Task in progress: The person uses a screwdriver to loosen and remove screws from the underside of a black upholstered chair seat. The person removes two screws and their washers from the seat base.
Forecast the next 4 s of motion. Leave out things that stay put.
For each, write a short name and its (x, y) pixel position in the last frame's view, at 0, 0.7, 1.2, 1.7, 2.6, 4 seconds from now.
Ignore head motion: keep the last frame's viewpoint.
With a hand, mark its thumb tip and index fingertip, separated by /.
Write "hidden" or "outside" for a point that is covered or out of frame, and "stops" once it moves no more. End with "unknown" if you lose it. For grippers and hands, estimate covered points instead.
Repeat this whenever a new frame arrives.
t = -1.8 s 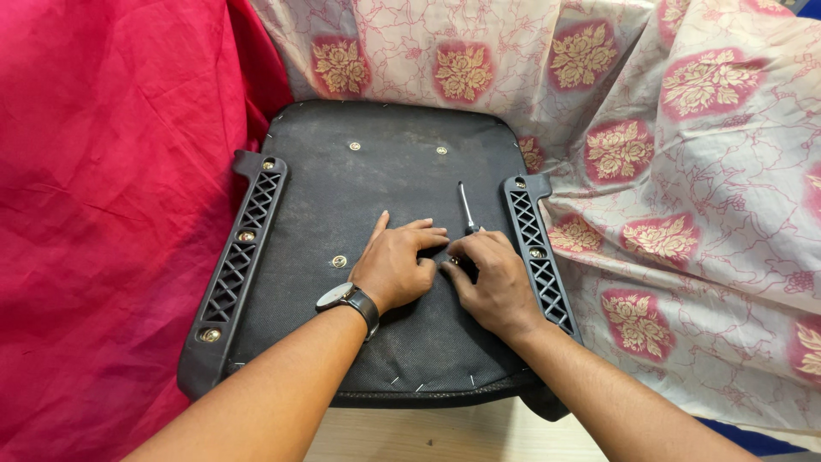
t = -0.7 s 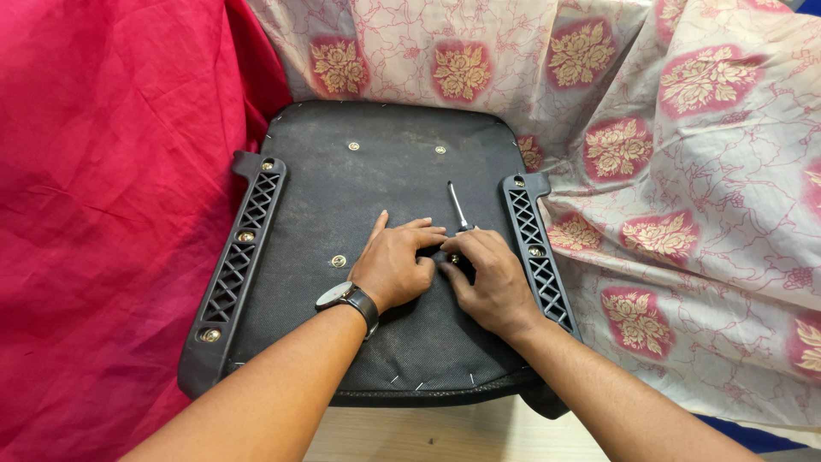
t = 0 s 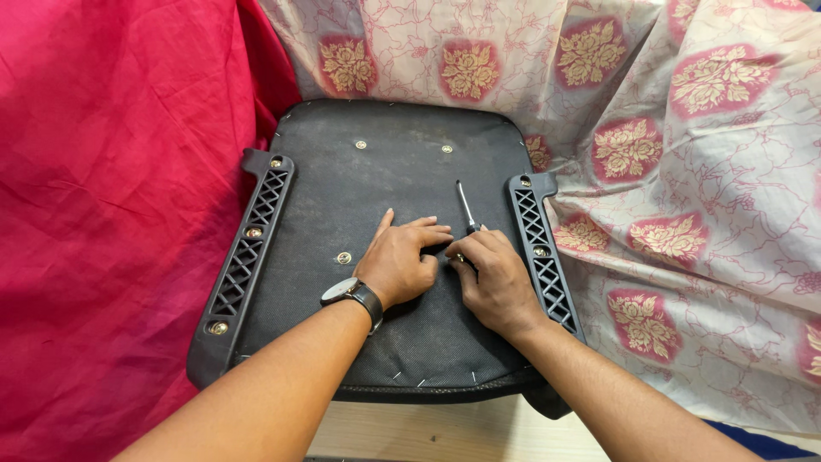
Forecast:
black-handled screwdriver: (471, 225) (471, 225) (471, 225) (471, 225) (471, 225) (434, 248)
brass screw with washer: (459, 257) (461, 258) (469, 249) (478, 239) hidden hidden
left hand: (429, 256)/(452, 242) (430, 258)/(453, 243) (429, 258)/(452, 242) (459, 272)/(470, 221) (477, 268)/(468, 221) (379, 262)/(373, 221)
right hand: (455, 262)/(453, 254) (454, 267)/(450, 249) (458, 259)/(454, 251) (469, 237)/(474, 228) (590, 297)/(588, 294) (465, 245)/(483, 223)

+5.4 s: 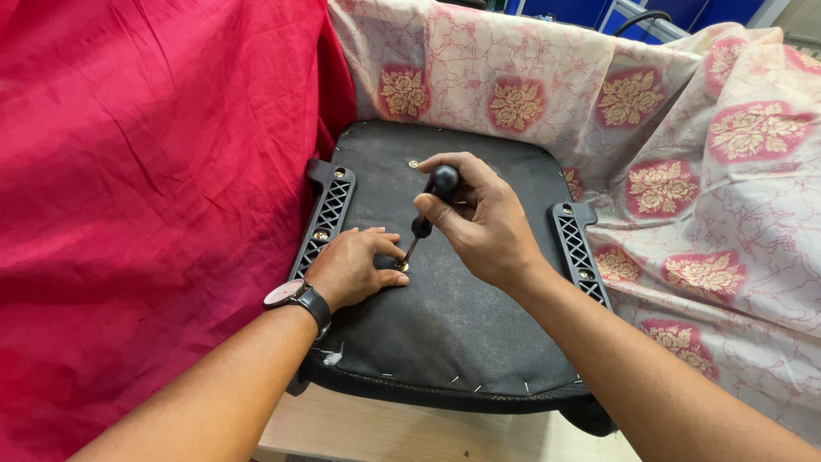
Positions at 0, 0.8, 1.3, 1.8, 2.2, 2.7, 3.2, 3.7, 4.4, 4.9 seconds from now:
black-handled screwdriver: (428, 209) (412, 184) (409, 185) (421, 186) (425, 188) (435, 187) (431, 188) (423, 189) (414, 184) (411, 181)
right hand: (418, 201)/(424, 171) (418, 177)/(415, 147) (419, 171)/(416, 140) (425, 165)/(416, 135) (423, 166)/(418, 138) (429, 163)/(428, 142) (427, 161)/(421, 140) (426, 157)/(423, 135) (418, 160)/(410, 137) (412, 160)/(406, 138)

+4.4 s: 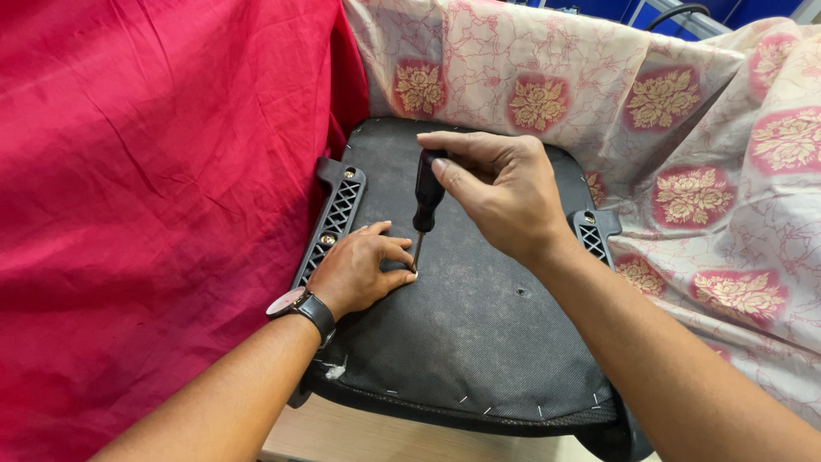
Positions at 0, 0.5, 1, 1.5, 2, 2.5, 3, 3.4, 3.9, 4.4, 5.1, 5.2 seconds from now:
right hand: (433, 167)/(425, 141) (425, 167)/(420, 143) (429, 169)/(430, 141) (421, 172)/(422, 143) (423, 165)/(423, 138) (434, 153)/(435, 129) (435, 162)/(435, 139) (429, 165)/(425, 142) (428, 154)/(426, 146) (450, 160)/(447, 136) (427, 164)/(429, 144) (431, 163)/(428, 141)

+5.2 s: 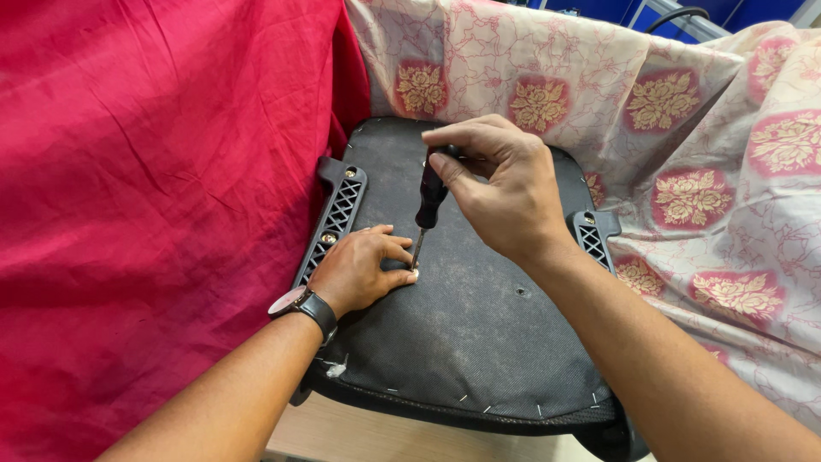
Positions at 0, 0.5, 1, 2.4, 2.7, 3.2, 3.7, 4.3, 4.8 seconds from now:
right hand: (429, 161)/(426, 139) (420, 166)/(415, 130) (438, 154)/(433, 132) (435, 160)/(422, 130) (424, 158)/(417, 136) (416, 160)/(420, 123) (431, 158)/(440, 130) (440, 156)/(443, 132) (427, 153)/(429, 129)

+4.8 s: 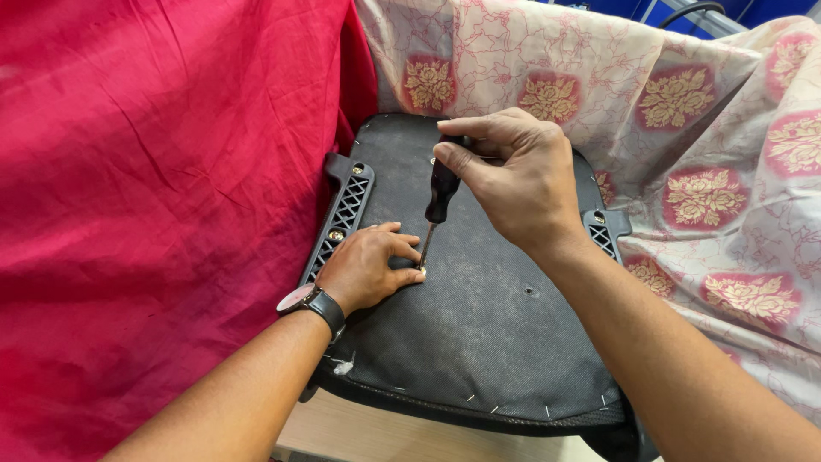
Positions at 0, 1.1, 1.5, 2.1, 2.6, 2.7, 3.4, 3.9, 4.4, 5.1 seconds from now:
right hand: (440, 150)/(442, 125) (436, 147)/(448, 122) (450, 145)/(452, 121) (433, 148)/(433, 130) (444, 138)/(444, 119) (441, 141)/(445, 123) (435, 152)/(429, 123) (438, 142)/(449, 120) (452, 135)/(462, 121) (425, 143)/(435, 121)

